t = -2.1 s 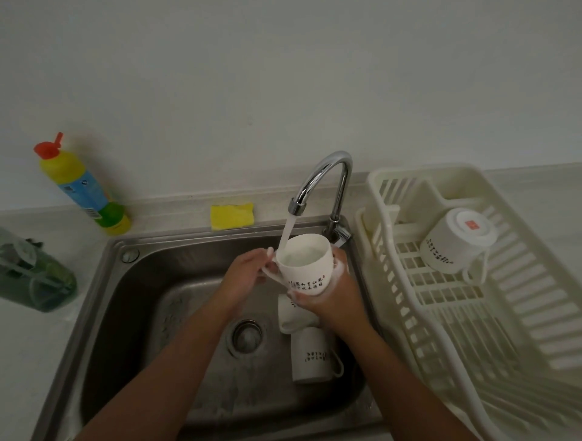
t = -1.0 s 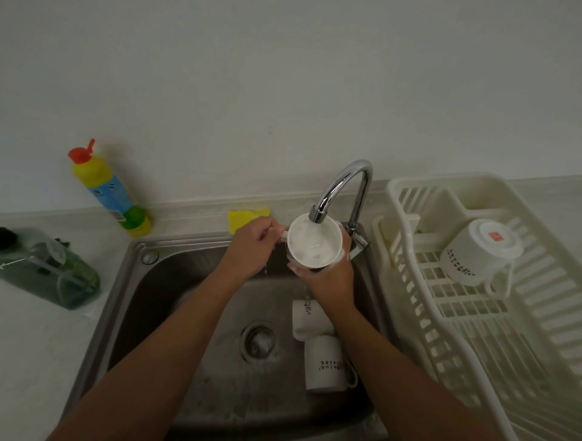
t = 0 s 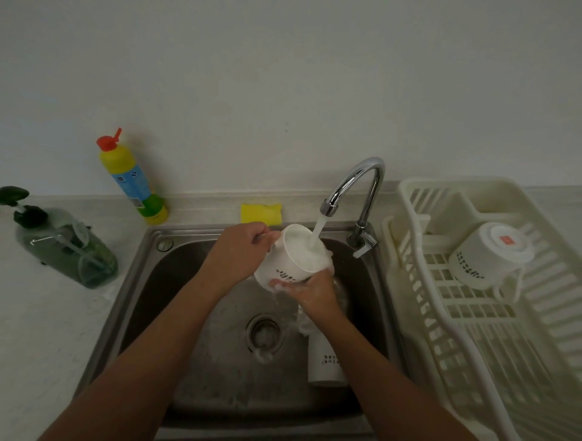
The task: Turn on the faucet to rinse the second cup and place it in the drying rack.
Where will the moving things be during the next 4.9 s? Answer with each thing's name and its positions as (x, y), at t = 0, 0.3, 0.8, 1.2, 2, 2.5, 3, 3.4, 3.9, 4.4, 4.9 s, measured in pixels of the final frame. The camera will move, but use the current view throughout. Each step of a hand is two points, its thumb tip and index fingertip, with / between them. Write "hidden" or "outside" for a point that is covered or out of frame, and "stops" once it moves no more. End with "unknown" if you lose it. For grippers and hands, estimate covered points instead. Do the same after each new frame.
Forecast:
white mug with black lettering and pink flower: (293, 259) (285, 274) (295, 299) (312, 305) (327, 275) (330, 253) (332, 246) (314, 243) (296, 265) (289, 286) (303, 298)
left hand: (275, 229)/(264, 250) (273, 236)/(264, 256) (274, 252)/(272, 275) (278, 271)/(281, 292) (292, 269)/(300, 279) (301, 248)/(305, 255) (304, 230)/(297, 240) (285, 229)/(282, 238) (279, 241)/(269, 253) (272, 251)/(265, 270) (276, 265)/(273, 284)
right hand: (272, 288)/(291, 270) (266, 300)/(281, 273) (286, 308)/(300, 285) (300, 309)/(319, 285) (313, 298)/(338, 256) (319, 281)/(347, 233) (310, 268)/(347, 224) (291, 265)/(332, 227) (271, 287)/(308, 251) (276, 296)/(303, 262) (291, 304)/(310, 274)

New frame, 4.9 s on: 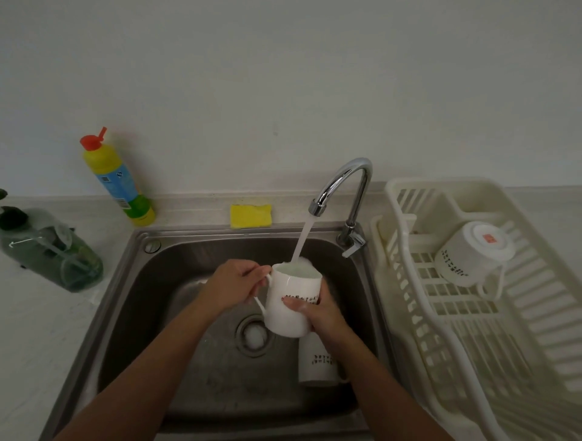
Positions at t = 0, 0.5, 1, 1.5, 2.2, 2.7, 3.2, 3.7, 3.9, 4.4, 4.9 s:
white mug with black lettering and pink flower: (293, 298) (310, 285) (318, 265) (322, 245) (314, 230) (302, 233) (290, 254) (302, 276) (307, 274) (312, 257) (308, 241)
left hand: (266, 265)/(262, 285) (274, 268)/(279, 285) (283, 257)/(290, 269) (289, 240)/(297, 249) (281, 224)/(284, 231) (272, 222)/(271, 230) (267, 232)/(262, 245) (272, 258)/(272, 274) (272, 261)/(275, 278) (278, 259)/(286, 270) (278, 248)/(284, 253)
right hand: (281, 304)/(300, 274) (297, 292)/(316, 261) (304, 280)/(326, 240) (306, 266)/(332, 224) (296, 253)/(325, 209) (278, 257)/(316, 214) (270, 276)/(308, 234) (289, 294)/(310, 250) (297, 293)/(313, 247) (302, 282)/(316, 229) (299, 267)/(319, 214)

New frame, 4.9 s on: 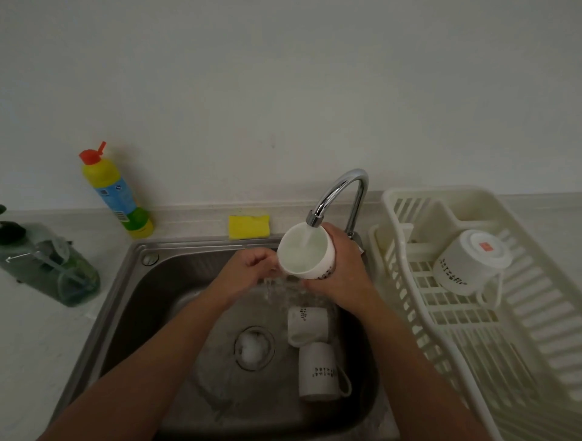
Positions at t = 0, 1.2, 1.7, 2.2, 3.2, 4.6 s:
white mug with black lettering and pink flower: (306, 252) (282, 292) (279, 329) (294, 301) (276, 277) (317, 275)
left hand: (276, 259)/(283, 264) (268, 254)/(261, 274) (253, 294)/(252, 315) (259, 284)/(265, 300) (260, 248)/(254, 268) (285, 273)/(290, 280)
right hand: (297, 278)/(316, 225) (278, 284)/(283, 272) (271, 297)/(279, 318) (279, 301)/(295, 273) (272, 291)/(286, 257) (304, 296)/(326, 252)

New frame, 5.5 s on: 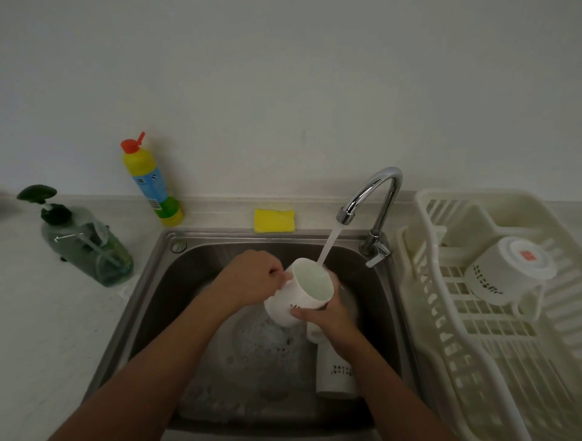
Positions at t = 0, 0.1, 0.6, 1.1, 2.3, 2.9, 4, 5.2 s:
white mug with black lettering and pink flower: (300, 291) (302, 282) (321, 246) (333, 246) (304, 277) (317, 250) (320, 291) (326, 245)
left hand: (288, 269)/(279, 284) (287, 264)/(278, 278) (292, 243)/(285, 254) (302, 248)/(302, 259) (301, 251)/(289, 260) (289, 250)/(281, 263) (295, 260)/(292, 282) (291, 247)/(293, 261)
right hand: (292, 313)/(316, 269) (292, 309)/(316, 264) (300, 274)/(331, 225) (319, 266)/(344, 222) (295, 298)/(312, 259) (298, 278)/(328, 231) (309, 297)/(325, 264) (308, 270)/(337, 224)

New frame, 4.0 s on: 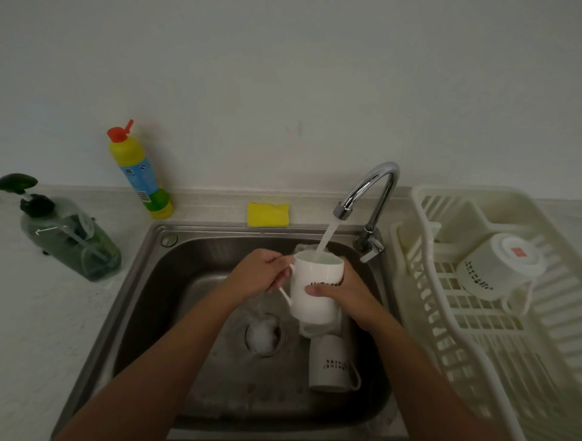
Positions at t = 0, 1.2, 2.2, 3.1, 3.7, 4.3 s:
white mug with black lettering and pink flower: (316, 286) (322, 241) (300, 287) (303, 264) (302, 263) (304, 268)
left hand: (291, 255)/(288, 278) (286, 242)/(289, 256) (281, 237)/(284, 261) (268, 249)/(276, 252) (323, 246)/(287, 248) (320, 252)/(296, 254)
right hand: (304, 293)/(320, 259) (304, 265)/(333, 219) (296, 272)/(297, 273) (310, 242)/(298, 252) (331, 243)/(324, 250) (327, 254)/(320, 256)

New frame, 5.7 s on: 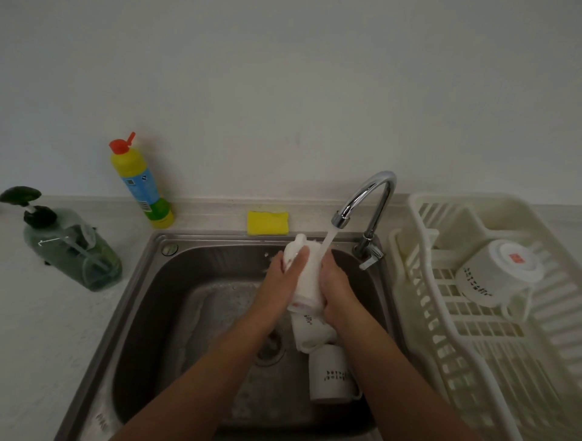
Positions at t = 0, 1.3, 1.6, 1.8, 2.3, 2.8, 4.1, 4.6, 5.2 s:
white mug with black lettering and pink flower: (305, 274) (310, 272) (321, 270) (321, 271) (300, 274) (316, 286) (320, 260) (344, 267) (319, 263)
left hand: (306, 248)/(299, 250) (300, 244)/(314, 267) (300, 255)/(306, 262) (324, 301)/(306, 252) (313, 289)/(296, 254) (331, 264)/(306, 280) (294, 277)/(299, 244) (313, 270)/(321, 242) (290, 257)/(295, 257)
right hand: (323, 244)/(312, 261) (305, 246)/(318, 251) (328, 246)/(310, 254) (320, 252)/(308, 257) (321, 251)/(303, 260) (342, 249)/(313, 271) (308, 287)/(332, 236) (326, 290)/(351, 248) (306, 252)/(322, 240)

